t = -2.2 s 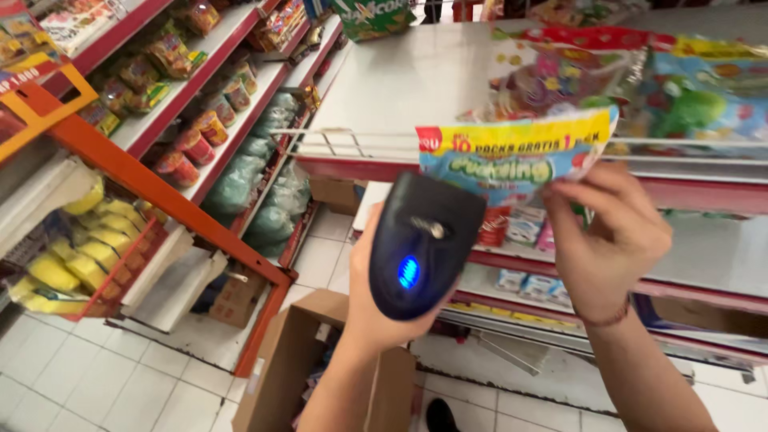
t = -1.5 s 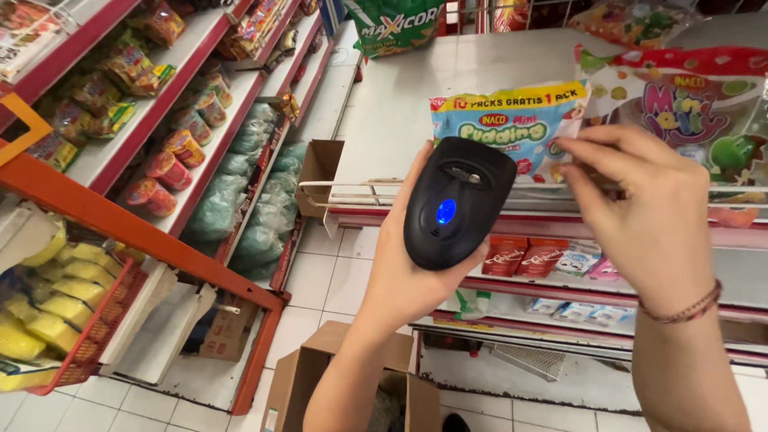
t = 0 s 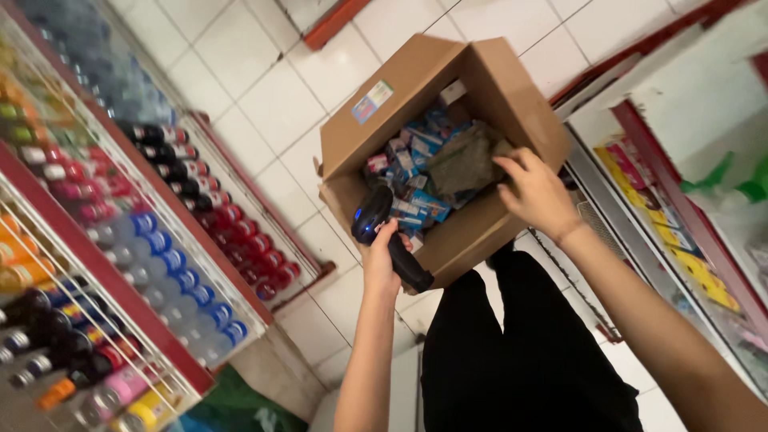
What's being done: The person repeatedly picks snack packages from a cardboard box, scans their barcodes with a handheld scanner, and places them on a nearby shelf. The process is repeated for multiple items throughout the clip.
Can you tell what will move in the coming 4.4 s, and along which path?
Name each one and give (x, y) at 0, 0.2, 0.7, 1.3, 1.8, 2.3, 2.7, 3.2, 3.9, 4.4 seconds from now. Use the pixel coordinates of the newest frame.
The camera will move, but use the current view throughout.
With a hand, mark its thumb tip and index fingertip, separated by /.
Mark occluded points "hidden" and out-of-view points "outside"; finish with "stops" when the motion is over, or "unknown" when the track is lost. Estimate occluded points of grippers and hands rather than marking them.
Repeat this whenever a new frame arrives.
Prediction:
black barcode scanner: (379, 222) (379, 210) (379, 210) (369, 208) (376, 200) (379, 198) (375, 206) (371, 209) (454, 252) outside
blue mini pudding bag: hidden hidden hidden hidden hidden hidden hidden (427, 156) (525, 222) (679, 326)
olive checked cloth: (466, 162) (466, 162) (439, 136) (449, 117) stops
left hand: (394, 222)/(389, 219) (393, 207)/(392, 208) (392, 205)/(390, 206) (378, 205)/(382, 205) (386, 200)/(388, 198) (389, 197)/(393, 197) (386, 203)/(391, 204) (389, 210)/(386, 204) (483, 301)/(474, 252) outside
right hand: (501, 188)/(497, 159) (475, 163)/(448, 133) (451, 131)/(449, 113) (428, 196)/(429, 186) (439, 180)/(440, 175) (439, 183)/(439, 173) (449, 190)/(443, 182) (434, 153)/(431, 139) (567, 236)/(585, 181) (765, 270)/(670, 236)

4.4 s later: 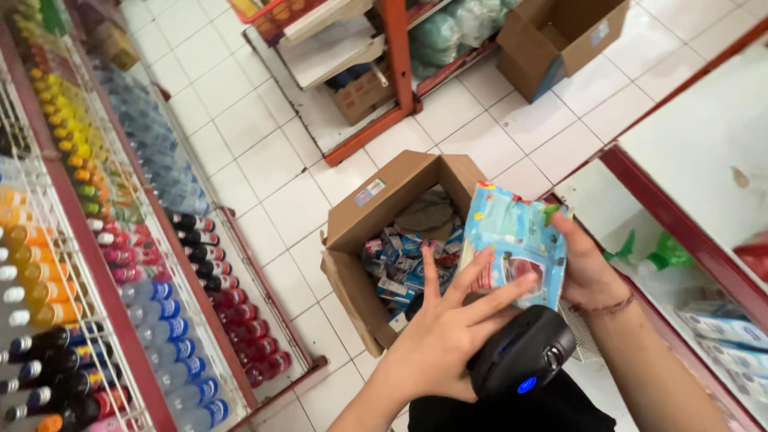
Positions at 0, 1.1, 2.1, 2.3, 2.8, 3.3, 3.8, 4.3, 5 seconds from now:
black barcode scanner: (522, 354) (663, 358) outside outside outside outside outside outside (379, 279)
blue mini pudding bag: (514, 246) (715, 320) outside outside outside outside outside outside hidden
left hand: (494, 383)/(519, 316) (687, 418)/(679, 293) outside outside outside outside outside outside (392, 281)/(389, 286)
right hand: (555, 205)/(511, 204) (722, 345)/(723, 313) outside outside outside outside outside outside (458, 236)/(454, 222)

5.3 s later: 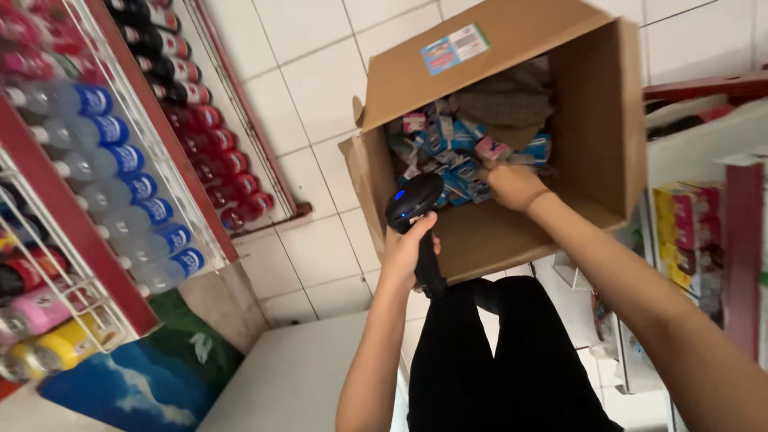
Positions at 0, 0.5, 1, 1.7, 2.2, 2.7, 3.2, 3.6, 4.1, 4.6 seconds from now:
black barcode scanner: (414, 208) (418, 202) (423, 199) outside outside outside outside outside outside outside
blue mini pudding bag: hidden hidden (494, 200) (662, 298) outside outside outside outside outside outside
left hand: (435, 214)/(426, 216) (437, 213)/(434, 216) (443, 214)/(439, 217) outside/(600, 363) outside outside outside outside outside outside
right hand: (492, 187)/(482, 179) (484, 201)/(487, 202) (508, 195)/(501, 191) (728, 288)/(687, 260) outside outside outside outside outside outside

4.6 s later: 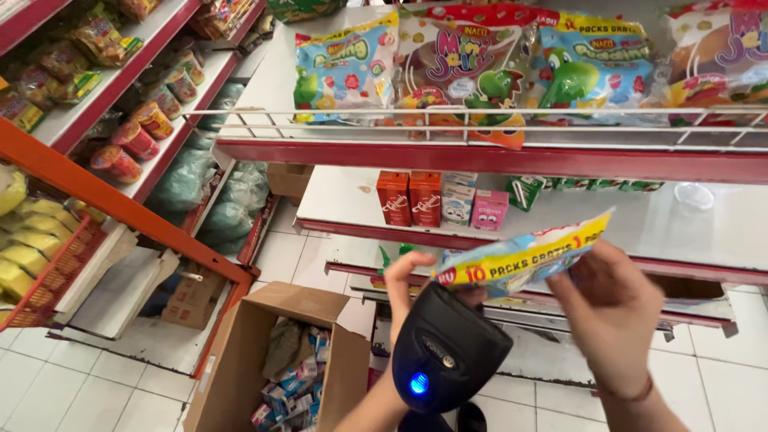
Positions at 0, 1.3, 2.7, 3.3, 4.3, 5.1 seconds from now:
black barcode scanner: (446, 348) (440, 117) (255, 406) (258, 395) outside (315, 404)
blue mini pudding bag: (526, 258) (526, 80) hidden hidden hidden hidden
red and clear mini jelly bag: hidden hidden hidden hidden (269, 401) (366, 359)
left hand: (489, 329)/(444, 258) (464, 158)/(428, 90) (270, 413)/(269, 419) (268, 405)/(268, 398) outside/(238, 419) (348, 427)/(340, 379)
right hand: (553, 275)/(580, 233) (562, 123)/(583, 101) (339, 386)/(335, 388) (353, 405)/(359, 406) (288, 399)/(284, 395) (408, 347)/(394, 329)

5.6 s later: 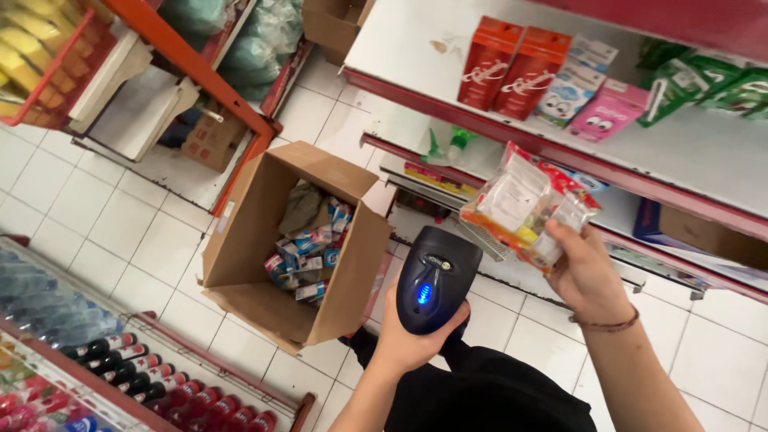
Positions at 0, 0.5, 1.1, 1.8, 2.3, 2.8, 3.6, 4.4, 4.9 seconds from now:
black barcode scanner: (436, 280) (545, 330) (603, 333) (466, 241) outside outside (262, 167) (289, 343) (262, 269)
red and clear mini jelly bag: (528, 206) (580, 198) (592, 190) (539, 154) outside outside outside hidden hidden
left hand: (471, 307)/(450, 276) (541, 377)/(541, 316) (589, 380)/(608, 305) (528, 268)/(518, 210) (327, 49)/outside outside (297, 188)/(290, 181) (309, 349)/(304, 351) (274, 277)/(273, 272)
right hand: (551, 223)/(540, 200) (602, 216)/(594, 195) (650, 251)/(609, 197) (571, 193)/(611, 135) outside outside (414, 42)/(419, 12) (360, 276)/(359, 264) (333, 237)/(343, 218)

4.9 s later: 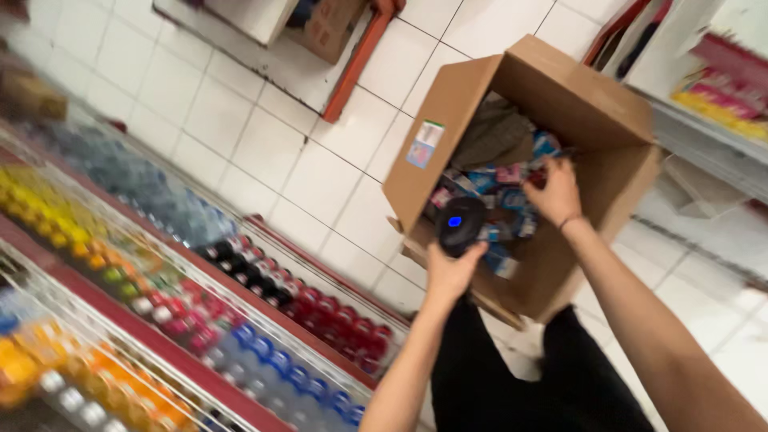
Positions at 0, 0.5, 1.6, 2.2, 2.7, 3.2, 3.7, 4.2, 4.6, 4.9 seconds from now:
black barcode scanner: (461, 227) (463, 183) (454, 191) (452, 194) (465, 201) (585, 288) outside outside outside outside
red and clear mini jelly bag: (550, 179) (550, 179) hidden (528, 187) (529, 200) (647, 280) outside outside outside outside
olive checked cloth: (494, 134) (497, 138) (440, 188) stops
left hand: (483, 244)/(474, 232) (476, 204)/(470, 191) (463, 208)/(458, 206) (463, 210)/(458, 207) (478, 226)/(476, 207) (606, 337)/(608, 260) outside outside outside outside
right hand: (524, 182)/(541, 157) (504, 152)/(522, 146) (546, 171)/(555, 156) (536, 188)/(540, 192) (545, 215)/(555, 205) (631, 297)/(644, 267) outside outside outside outside

